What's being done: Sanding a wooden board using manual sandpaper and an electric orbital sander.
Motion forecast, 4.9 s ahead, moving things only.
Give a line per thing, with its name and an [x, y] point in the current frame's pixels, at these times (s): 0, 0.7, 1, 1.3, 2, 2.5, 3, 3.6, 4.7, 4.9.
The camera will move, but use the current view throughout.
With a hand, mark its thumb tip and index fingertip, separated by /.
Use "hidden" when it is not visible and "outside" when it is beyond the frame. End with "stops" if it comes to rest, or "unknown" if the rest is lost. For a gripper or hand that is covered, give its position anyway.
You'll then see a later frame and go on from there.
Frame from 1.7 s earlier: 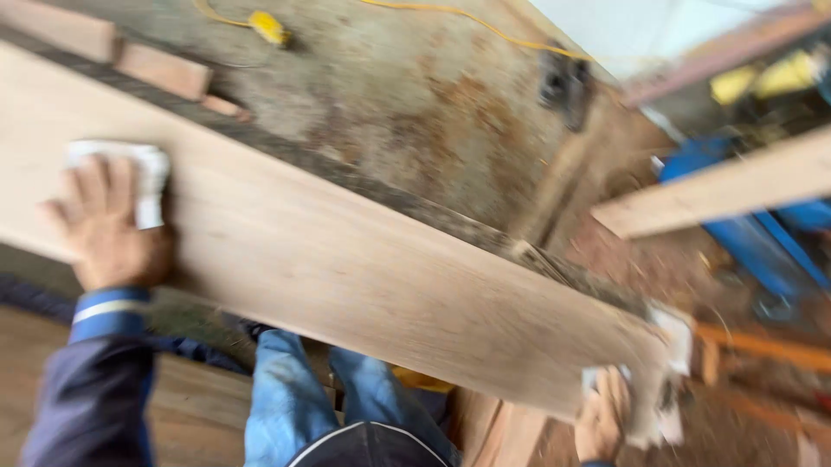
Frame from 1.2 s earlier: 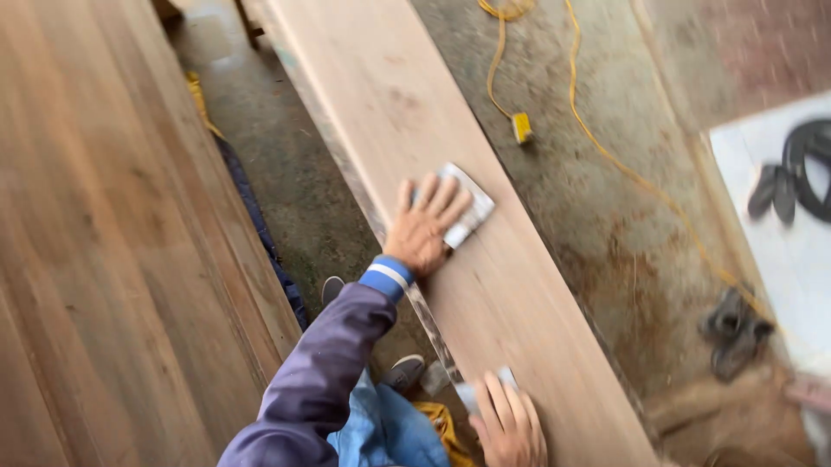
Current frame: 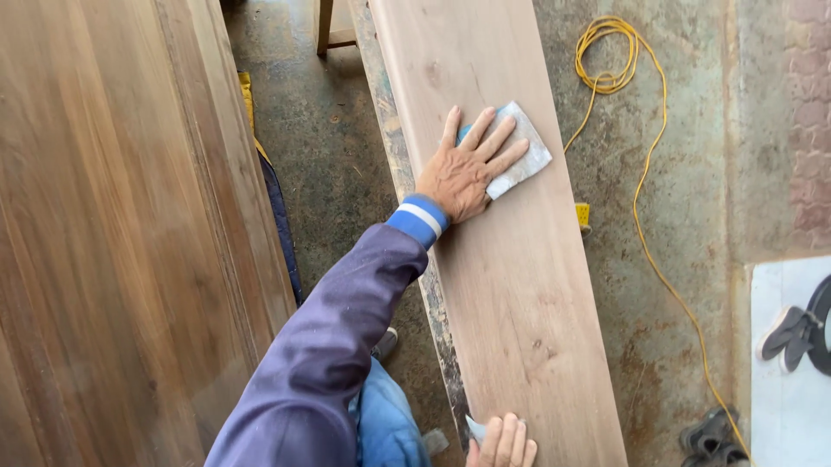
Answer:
large white and blue sandpaper sheet: [510, 148] [507, 152] [504, 141] [473, 51] [481, 48] [503, 57] [515, 210] [476, 148] outside outside
small gray-blue sandpaper piece: [486, 432] [496, 465] [490, 257] [575, 407] [559, 256] [568, 272] outside [490, 381] [422, 120] [432, 146]
left hand: [486, 187]/[528, 139] [483, 192]/[524, 142] [474, 189]/[522, 133] [448, 100]/[490, 40] [463, 86]/[496, 41] [493, 93]/[515, 48] [503, 241]/[523, 208] [455, 191]/[496, 146] [439, 4]/outside [439, 6]/outside
right hand: [475, 430]/[500, 415] [485, 442]/[509, 420] [476, 268]/[510, 233] [565, 404]/[591, 390] [552, 255]/[571, 248] [571, 274]/[575, 281] outside [470, 404]/[496, 373] [413, 148]/[431, 95] [419, 174]/[441, 128]

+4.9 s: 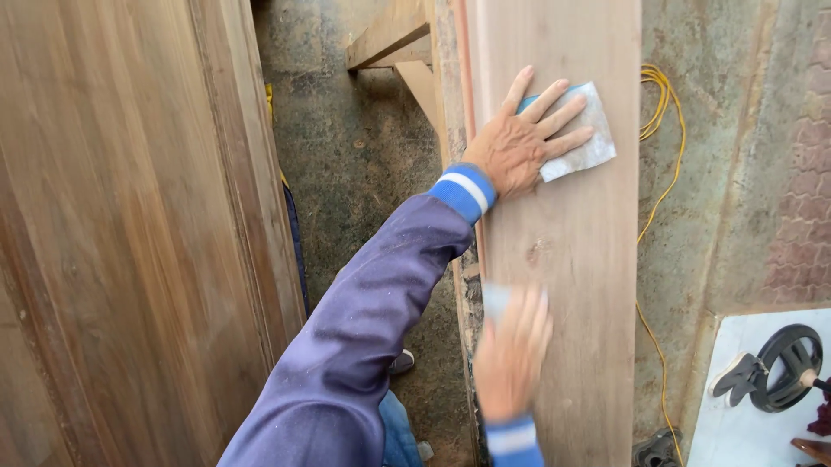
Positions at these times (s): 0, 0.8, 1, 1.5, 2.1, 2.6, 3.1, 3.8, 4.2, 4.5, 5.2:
large white and blue sandpaper sheet: [571, 130] [569, 129] [570, 132] [564, 133] [580, 89] [591, 70] [583, 64] [580, 59] [584, 60] [579, 64] outside
small gray-blue sandpaper piece: [506, 304] [511, 380] [515, 409] [527, 428] [531, 186] [569, 354] outside [622, 439] [623, 144] [615, 305] [546, 270]
left hand: [542, 174]/[594, 130] [538, 173]/[594, 129] [538, 176]/[594, 133] [535, 167]/[594, 126] [534, 152]/[605, 92] [541, 114]/[611, 68] [546, 102]/[604, 64] [539, 99]/[603, 55] [544, 100]/[611, 49] [541, 106]/[607, 52] outside
right hand: [487, 324]/[522, 294] [493, 392]/[524, 365] [490, 416]/[529, 391] [506, 430]/[537, 410] [512, 216]/[552, 179] [541, 347]/[596, 358] [564, 464]/[580, 464] [606, 428]/[630, 430] [616, 137]/[632, 152] [610, 291]/[634, 290] [515, 276]/[552, 255]

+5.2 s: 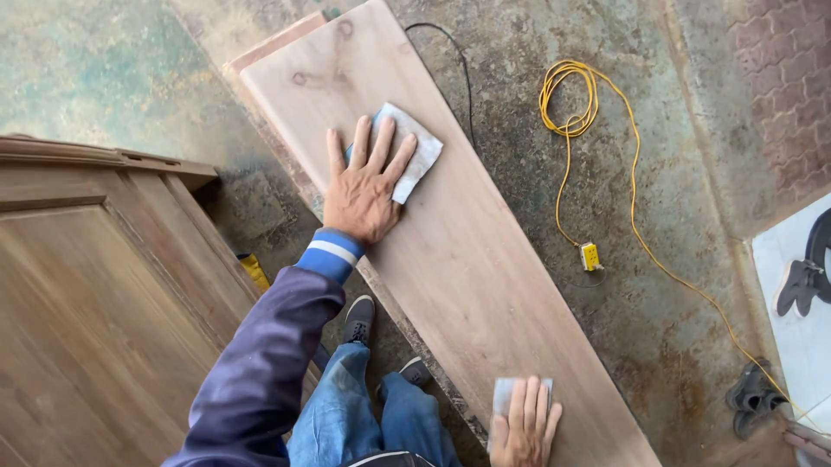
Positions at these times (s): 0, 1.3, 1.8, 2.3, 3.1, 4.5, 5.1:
large white and blue sandpaper sheet: [400, 150] [410, 183] [427, 203] [400, 151] [354, 65] [262, 48] outside
small gray-blue sandpaper piece: [521, 397] [533, 444] [451, 354] outside [326, 180] hidden [296, 142]
left hand: [400, 199]/[412, 135] [410, 209]/[417, 170] [404, 215]/[414, 178] unknown
right hand: [499, 413]/[520, 381] [515, 454]/[528, 421] [448, 383]/[458, 356] outside [332, 210]/[326, 165] unknown

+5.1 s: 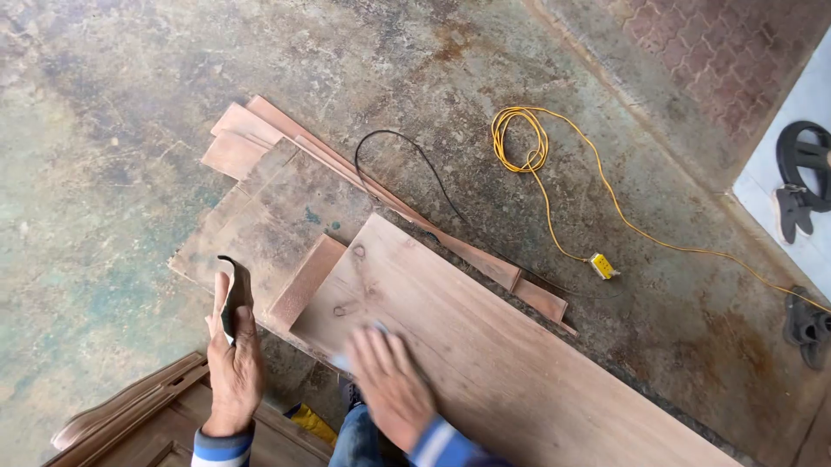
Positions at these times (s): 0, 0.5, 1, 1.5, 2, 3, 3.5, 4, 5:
large white and blue sandpaper sheet: [234, 296] [297, 263] [283, 273] [292, 269] [295, 266] [303, 267] [304, 266] [314, 268] [501, 398]
small gray-blue sandpaper piece: [360, 350] [472, 412] [383, 288] [367, 278] [393, 306] [492, 385] [427, 345] [396, 315] outside
left hand: [245, 305]/[229, 267] [314, 285]/[293, 248] [303, 288]/[276, 256] [311, 295]/[287, 251] [312, 295]/[288, 248] [316, 299]/[299, 251] [314, 290]/[302, 251] [332, 299]/[325, 251] [483, 426]/[512, 383]
right hand: [364, 375]/[350, 339] [460, 442]/[466, 397] [385, 314]/[383, 271] [374, 307]/[366, 264] [398, 329]/[387, 289] [483, 395]/[485, 355] [427, 364]/[428, 325] [395, 341]/[403, 304] outside

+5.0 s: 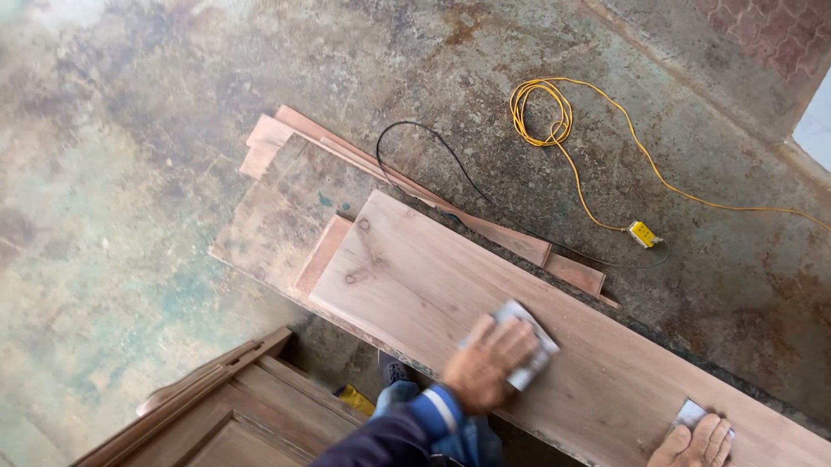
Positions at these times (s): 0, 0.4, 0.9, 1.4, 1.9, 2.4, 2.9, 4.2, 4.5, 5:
large white and blue sandpaper sheet: [517, 344] [482, 292] [378, 295] [374, 295] [371, 295] [265, 347] [118, 353] [96, 25] [216, 51] [309, 72]
small gray-blue sandpaper piece: [696, 420] [699, 420] [679, 429] [543, 347] [451, 299] [366, 206] [365, 200] [324, 271] [361, 214] [295, 310]
left hand: [502, 371]/[526, 329] [488, 327]/[497, 284] [409, 305]/[383, 274] [402, 303]/[378, 276] [401, 304]/[373, 277] [271, 363]/[272, 339] [98, 363]/[134, 342] [84, 4]/[111, 27] [202, 25]/[227, 59] [296, 61]/[312, 71]
right hand: [690, 430]/[712, 421] [682, 420]/[714, 412] [672, 448]/[678, 417] [549, 366]/[537, 334] [445, 318]/[433, 283] [366, 220]/[361, 183] [369, 217]/[366, 179] [312, 274]/[341, 268] [348, 209]/[383, 210] [275, 299]/[311, 314]

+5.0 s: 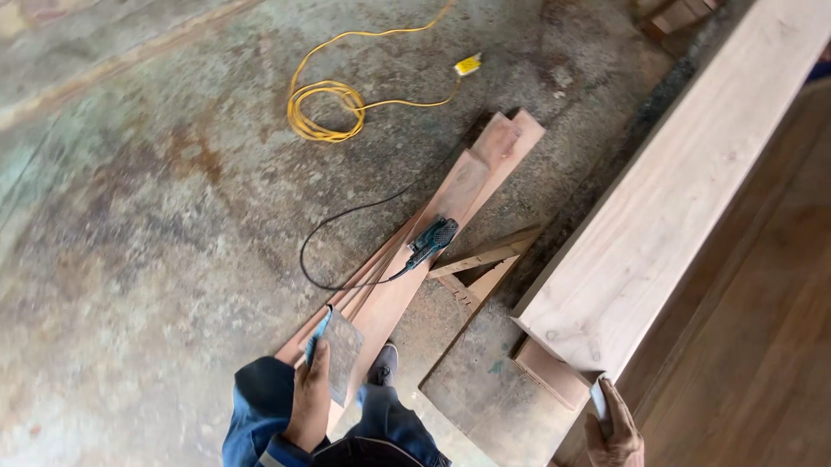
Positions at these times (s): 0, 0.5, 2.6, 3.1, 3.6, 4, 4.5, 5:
large white and blue sandpaper sheet: [334, 350] [267, 253] hidden [482, 141] [523, 12] outside outside [673, 28]
small gray-blue sandpaper piece: [601, 400] [303, 255] hidden hidden hidden hidden hidden hidden
teal electric orbital sander: [434, 240] [434, 240] hidden hidden [570, 333] [643, 252] [699, 229] [719, 221]
left hand: [326, 363]/[327, 346] [263, 266]/[283, 252] unknown
right hand: [590, 418]/[605, 386] [305, 268]/[308, 255] unknown

